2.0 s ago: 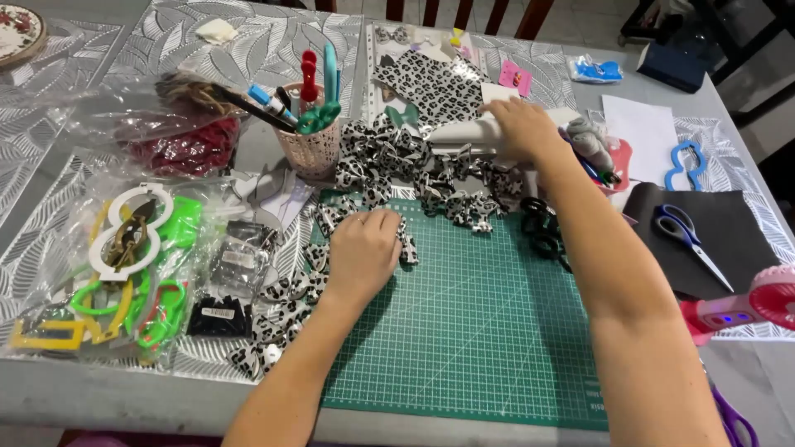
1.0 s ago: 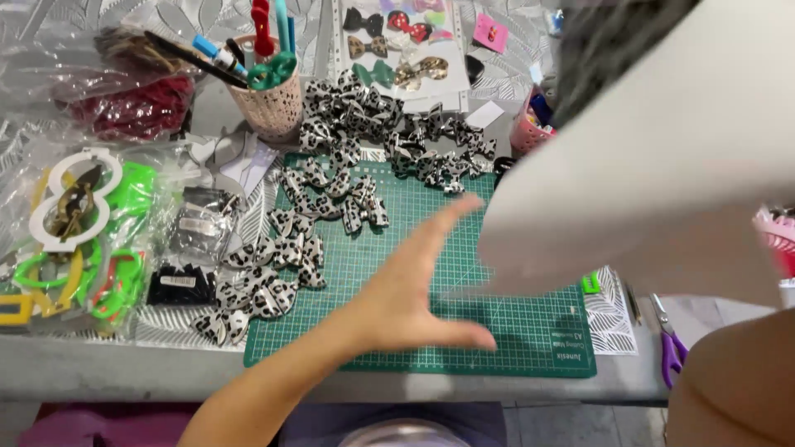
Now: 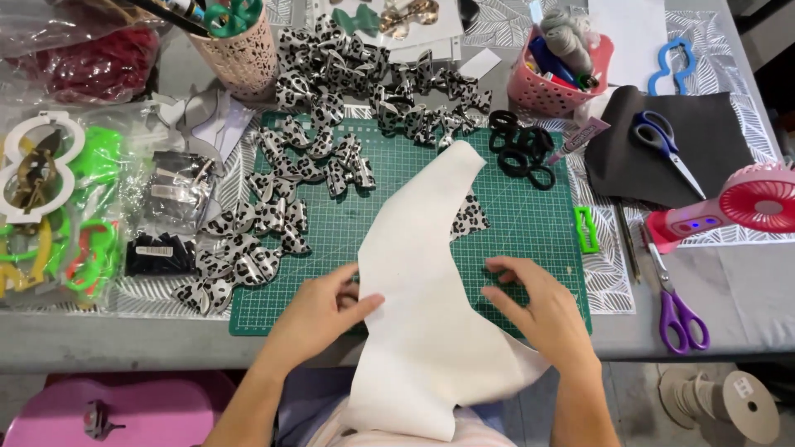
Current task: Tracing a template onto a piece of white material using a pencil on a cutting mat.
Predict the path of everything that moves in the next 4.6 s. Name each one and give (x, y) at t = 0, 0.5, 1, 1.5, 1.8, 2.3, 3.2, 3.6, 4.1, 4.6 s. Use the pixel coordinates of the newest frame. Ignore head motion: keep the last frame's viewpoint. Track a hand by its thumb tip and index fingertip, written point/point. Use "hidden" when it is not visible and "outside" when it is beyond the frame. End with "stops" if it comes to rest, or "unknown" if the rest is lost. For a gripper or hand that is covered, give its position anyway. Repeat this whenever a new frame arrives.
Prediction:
white sheet with leopard-print reverse: (420, 304) (399, 280) (373, 265) (376, 260) (376, 259) (398, 226) (434, 211) (416, 199) (427, 188) (427, 188)
left hand: (381, 300)/(382, 274) (363, 254)/(348, 233) (305, 230)/(274, 214) (307, 227)/(277, 211) (316, 221)/(286, 200) (385, 123)/(402, 85) (394, 194)/(394, 155) (383, 325)/(376, 304) (389, 310)/(385, 279) (341, 312)/(336, 293)
right hand: (488, 289)/(489, 266) (496, 360)/(512, 341) (488, 273)/(507, 240) (491, 272)/(506, 239) (492, 275)/(505, 244) (454, 326)/(447, 318) (463, 317)/(464, 307) (436, 315)/(434, 302) (541, 243)/(552, 228) (584, 243)/(592, 236)

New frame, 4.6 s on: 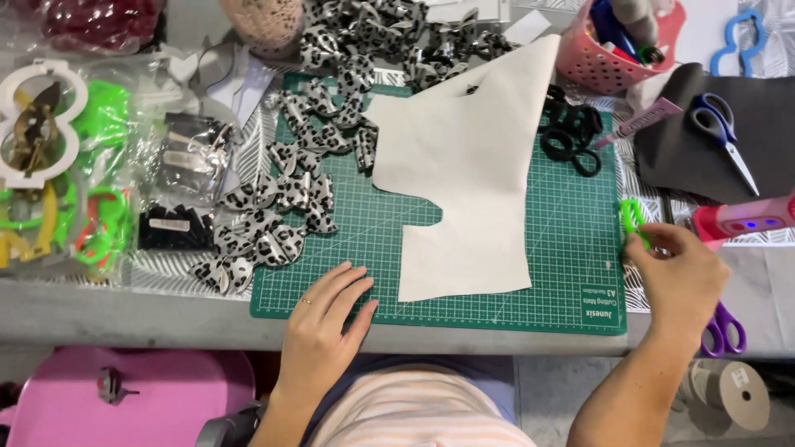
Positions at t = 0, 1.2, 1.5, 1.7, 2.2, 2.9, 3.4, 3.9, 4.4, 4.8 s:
small green plastic template: (634, 221) (422, 292) (422, 288) stops
dark gold pencil: (671, 238) (671, 238) (679, 246) (721, 273) (527, 277) (484, 296) (483, 297) (483, 297) (511, 296) (482, 320)
left hand: (374, 301)/(370, 282) (408, 301)/(407, 284) (409, 300)/(408, 279) (409, 300)/(410, 279) (410, 296)/(409, 277) (408, 296)/(408, 272) (410, 291)/(407, 275) (412, 290)/(408, 276) (418, 293)/(412, 281) (419, 295)/(409, 280)
right hand: (632, 238)/(641, 232) (661, 265)/(686, 261) (691, 274)/(689, 265) (723, 300)/(714, 301) (539, 294)/(538, 284) (451, 296)/(450, 274) (450, 298)/(448, 275) (450, 298)/(447, 276) (480, 296)/(479, 292) (446, 306)/(461, 315)

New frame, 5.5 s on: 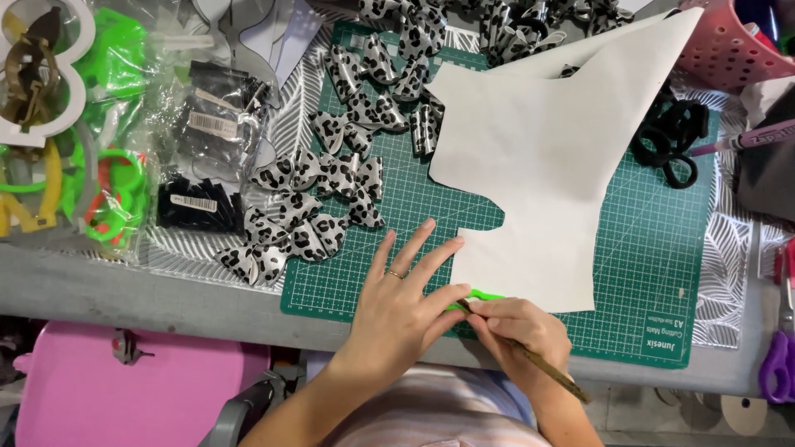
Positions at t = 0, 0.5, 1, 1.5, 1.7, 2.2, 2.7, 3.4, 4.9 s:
dark gold pencil: (525, 351) (535, 338) (534, 311) (547, 307) (549, 308) (574, 325) (559, 362) (560, 352) (540, 312)
right hand: (472, 322)/(493, 330) (476, 318)/(492, 319) (482, 305)/(499, 306) (496, 301)/(517, 303) (497, 300)/(519, 303) (517, 305)/(540, 310) (511, 316)/(509, 337) (514, 305)/(530, 350) (498, 304)/(517, 304)

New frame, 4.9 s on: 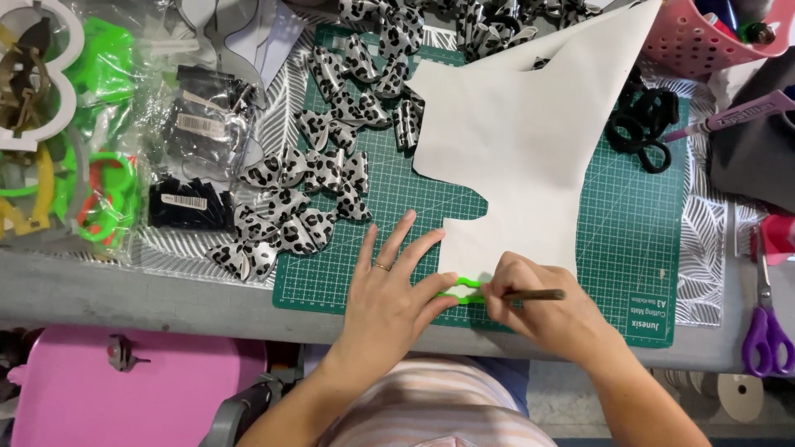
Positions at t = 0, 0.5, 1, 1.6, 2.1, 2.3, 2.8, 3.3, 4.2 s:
small green plastic template: (463, 291) (465, 290) (464, 291) (464, 291) (465, 291) (467, 294) (472, 290) (464, 272) (465, 274)
dark gold pencil: (525, 296) (530, 301) (532, 287) (508, 301) (571, 295) (550, 304) (540, 303) (529, 292) (529, 291)
left hand: (461, 298)/(449, 285) (459, 299)/(450, 286) (459, 299)/(449, 287) (459, 300)/(448, 286) (460, 302)/(450, 286) (461, 304)/(456, 280) (459, 317)/(451, 256) (462, 295)/(453, 253) (450, 278)/(449, 265)
right hand: (485, 291)/(502, 289) (481, 297)/(499, 290) (487, 289)/(504, 286) (482, 299)/(497, 302) (505, 287)/(519, 300) (520, 295)/(503, 269) (495, 305)/(496, 281) (486, 286)/(486, 266) (486, 289)/(484, 271)

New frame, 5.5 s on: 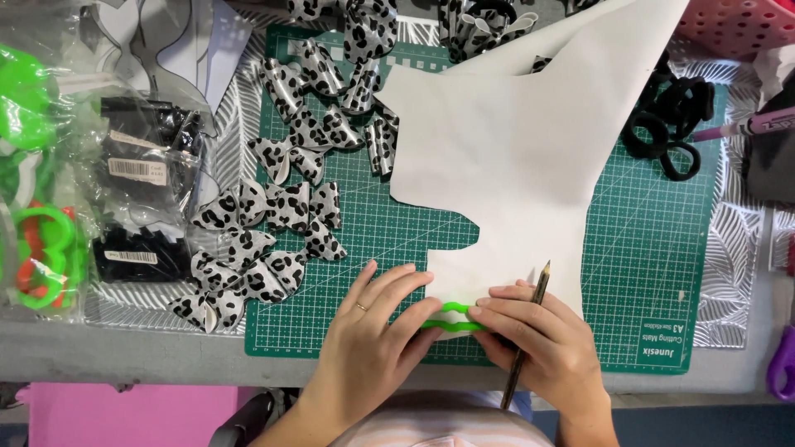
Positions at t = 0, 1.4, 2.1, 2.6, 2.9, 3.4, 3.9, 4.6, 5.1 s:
dark gold pencil: (525, 337) (530, 369) (510, 372) (515, 354) (537, 330) (525, 337) (517, 343) (550, 362) (546, 368)
right hand: (478, 330)/(474, 313) (480, 339)/(501, 352) (451, 335)/(470, 347) (460, 337)/(481, 338) (487, 321)/(513, 323) (471, 328)/(495, 330) (458, 334)/(475, 334) (496, 330)/(501, 344) (492, 325)/(496, 346)

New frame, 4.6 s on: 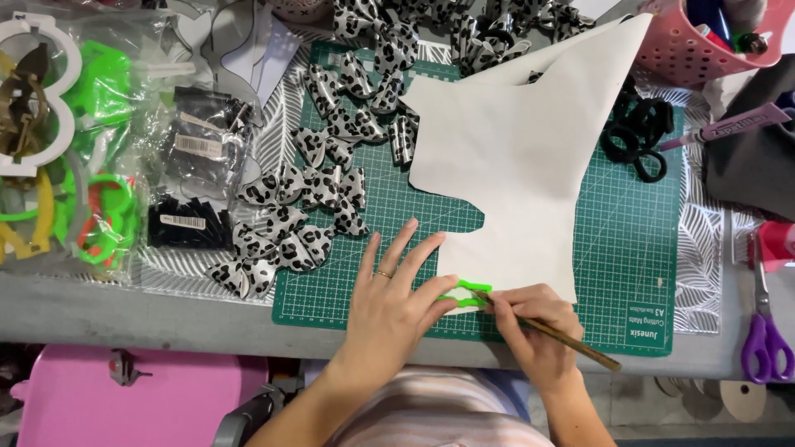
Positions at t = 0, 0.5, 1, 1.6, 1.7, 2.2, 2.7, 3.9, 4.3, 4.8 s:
dark gold pencil: (548, 330) (544, 340) (523, 343) (469, 313) (475, 306) (493, 298) (515, 291) (522, 286) (495, 312) (529, 318)
right hand: (500, 304)/(503, 318) (495, 303)/(498, 325) (487, 307)/(502, 313) (480, 297)/(481, 300) (474, 301)/(481, 298) (481, 301)/(489, 307) (479, 300)/(487, 297) (487, 297)/(496, 292) (489, 292)/(495, 304) (481, 297)/(489, 309)

